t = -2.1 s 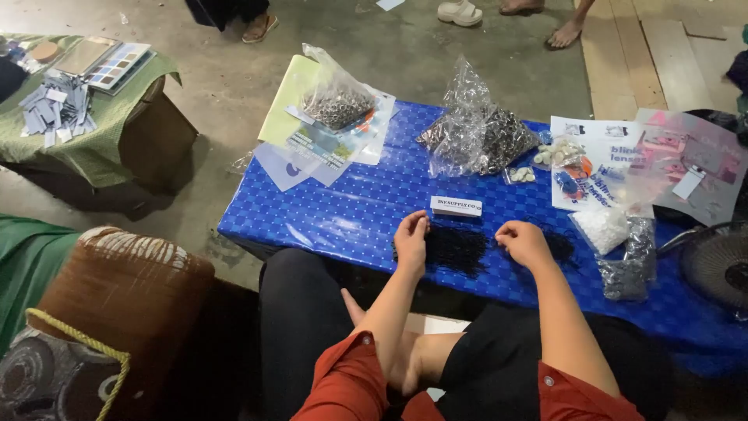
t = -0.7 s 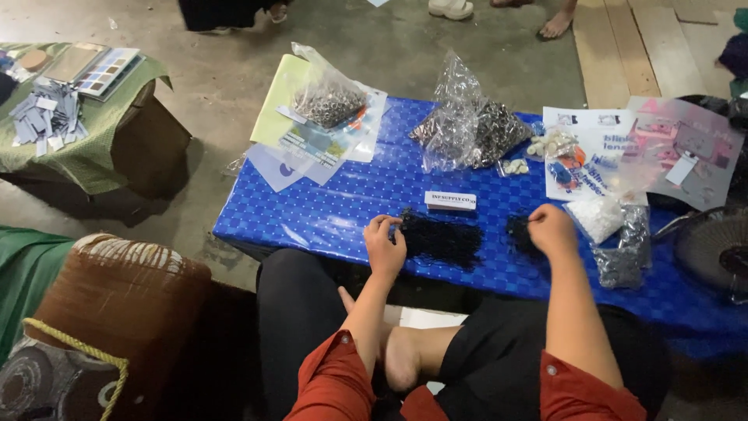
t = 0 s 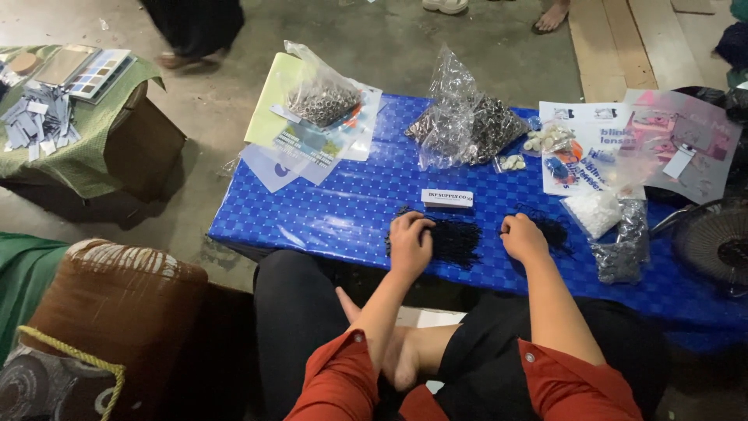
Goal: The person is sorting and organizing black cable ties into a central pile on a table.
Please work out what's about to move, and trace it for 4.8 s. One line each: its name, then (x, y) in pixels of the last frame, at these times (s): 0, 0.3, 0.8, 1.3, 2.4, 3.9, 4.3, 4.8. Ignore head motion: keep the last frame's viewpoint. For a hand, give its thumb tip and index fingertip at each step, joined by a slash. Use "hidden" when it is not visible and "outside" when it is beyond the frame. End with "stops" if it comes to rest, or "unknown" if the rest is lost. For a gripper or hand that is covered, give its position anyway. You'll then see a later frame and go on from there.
black cable tie: (504, 228) (503, 220) (499, 221) (478, 216) hidden hidden hidden hidden
black cable tie: hidden hidden hidden hidden hidden (452, 239) (438, 225) (430, 246)
left hand: (425, 232)/(431, 227) (479, 229)/(484, 220) (495, 223)/(496, 216) (456, 212)/(462, 208) (403, 224)/(405, 218) (453, 243)/(454, 237) (414, 222)/(413, 223) (395, 240)/(389, 241)
right hand: (503, 235)/(503, 235) (507, 222)/(507, 220) (503, 226)/(500, 217) (499, 232)/(492, 230) (530, 219)/(523, 218) (457, 242)/(448, 243) (463, 230)/(460, 238) (468, 253)/(470, 263)

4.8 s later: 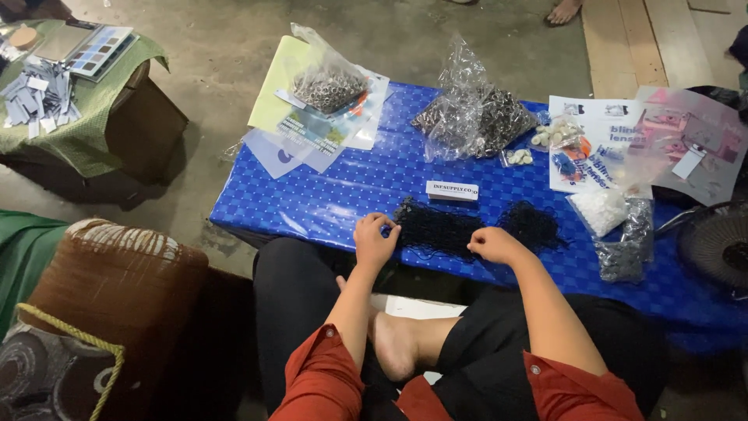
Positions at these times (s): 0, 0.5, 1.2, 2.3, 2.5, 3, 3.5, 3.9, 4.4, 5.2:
black cable tie: hidden hidden hidden hidden (507, 224) (498, 216) (493, 222) (470, 215) (450, 216) hidden
left hand: (398, 230)/(393, 231) (398, 231)/(396, 229) (403, 228)/(408, 223) (492, 243)/(502, 240) (491, 245)/(497, 239) (485, 223)/(489, 220) (485, 224)/(484, 217) (434, 207)/(437, 205) (409, 216)/(411, 211) (429, 228)/(434, 224)
right hand: (471, 245)/(474, 256) (471, 245)/(481, 256) (507, 235)/(504, 231) (548, 216)/(548, 216) (515, 224)/(507, 220) (512, 223)/(505, 212) (502, 223)/(499, 222) (505, 226)/(501, 227) (494, 226)/(489, 226) (507, 239)/(500, 236)

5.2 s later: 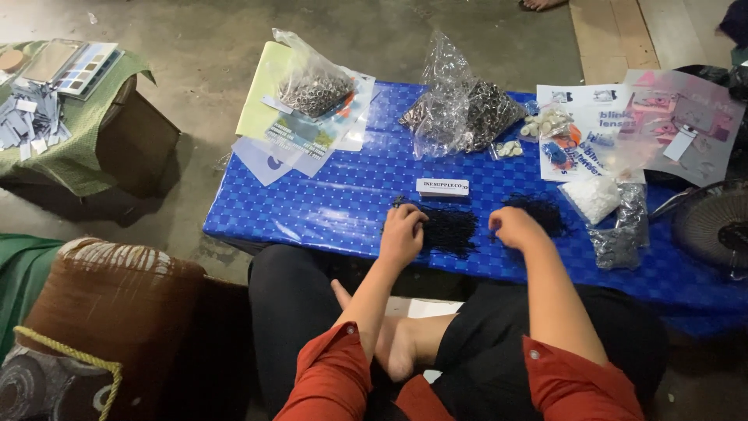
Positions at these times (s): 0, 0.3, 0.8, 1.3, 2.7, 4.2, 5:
black cable tie: hidden (489, 230) (480, 214) (476, 213) (443, 212) hidden hidden
black cable tie: hidden hidden hidden hidden hidden (454, 234) (430, 224)
left hand: (420, 227)/(425, 223) (442, 229)/(448, 227) (479, 222)/(478, 212) (471, 215)/(472, 211) (400, 216)/(399, 210) (450, 235)/(449, 230) (392, 225)/(394, 223)
right hand: (499, 233)/(492, 230) (494, 237)/(493, 240) (483, 218)/(482, 219) (482, 211)/(480, 217) (488, 213)/(484, 218) (457, 231)/(454, 232) (469, 229)/(466, 231)

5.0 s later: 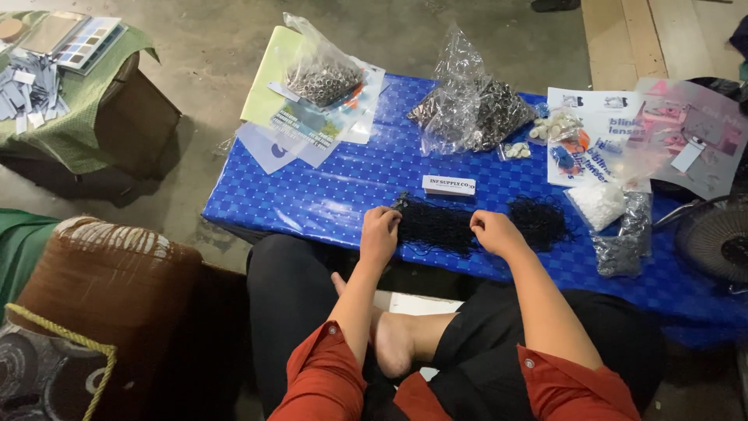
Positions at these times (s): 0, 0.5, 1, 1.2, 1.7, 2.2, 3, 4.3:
black cable tie: hidden hidden (502, 220) (505, 212) (494, 214) (461, 211) (440, 216) (447, 220)
left hand: (397, 221)/(399, 219) (396, 222)/(399, 218) (405, 228)/(413, 225) (423, 231)/(432, 229) (493, 215)/(490, 213) (428, 202)/(426, 202) (396, 221)/(392, 210) (413, 213)/(409, 213)
right hand: (474, 229)/(471, 231) (490, 218)/(488, 221) (505, 220)/(501, 225) (508, 208)/(505, 211) (498, 210)/(493, 212) (495, 222)/(492, 222) (489, 224)/(485, 220) (482, 230)/(479, 226)

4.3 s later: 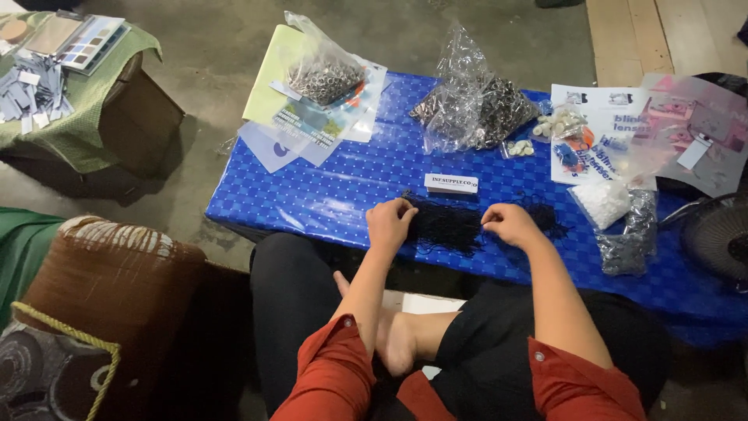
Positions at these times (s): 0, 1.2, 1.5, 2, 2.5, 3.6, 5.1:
black cable tie: hidden (496, 216) (503, 215) (515, 208) (500, 188) (442, 230) hidden
left hand: (415, 212)/(410, 212) (504, 227)/(497, 216) (499, 231)/(498, 226) (518, 203)/(520, 198) (491, 171)/(497, 168) (405, 222)/(402, 221) (422, 219)/(432, 216)
right hand: (484, 229)/(481, 224) (494, 209)/(491, 207) (508, 200)/(506, 199) (515, 238)/(505, 222) (539, 227)/(527, 205) (483, 232)/(479, 245) (557, 178)/(555, 179)

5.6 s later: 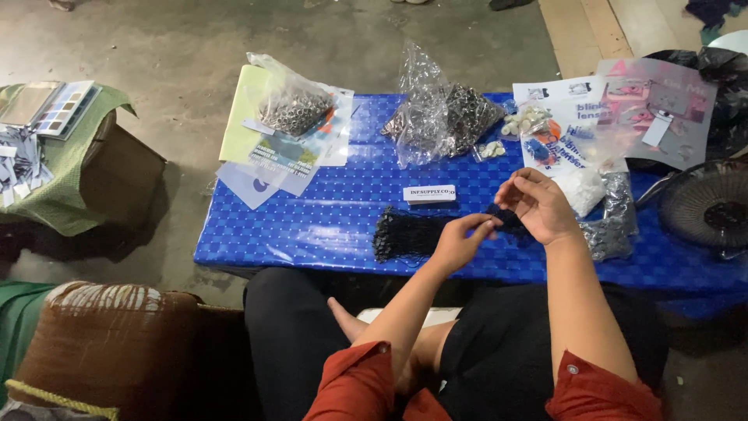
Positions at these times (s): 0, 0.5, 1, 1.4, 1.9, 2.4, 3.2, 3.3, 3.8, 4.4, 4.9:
black cable tie: (501, 208) (462, 199) (430, 227) hidden hidden hidden hidden hidden hidden hidden hidden
black cable tie: hidden hidden hidden hidden (490, 220) (470, 221) (449, 228) (441, 228) hidden hidden hidden
black cable tie: hidden hidden hidden hidden hidden hidden hidden hidden hidden (524, 214) (461, 207)
left hand: (493, 224)/(500, 220) (423, 212)/(427, 207) (394, 229)/(392, 226) (382, 225)/(383, 219) (425, 232)/(430, 229) (470, 226)/(468, 222) (420, 235)/(418, 234) (407, 234)/(403, 233) (430, 231)/(427, 231) (472, 185)/(468, 183) (455, 208)/(451, 206)
right hand: (516, 178)/(512, 180) (510, 180)/(511, 179) (466, 227)/(467, 227) (511, 236)/(511, 237) (491, 217)/(492, 219) (470, 218)/(475, 226) (482, 222)/(482, 226) (483, 223)/(485, 228) (507, 228)/(500, 232) (535, 216)/(532, 205) (462, 203)/(460, 204)

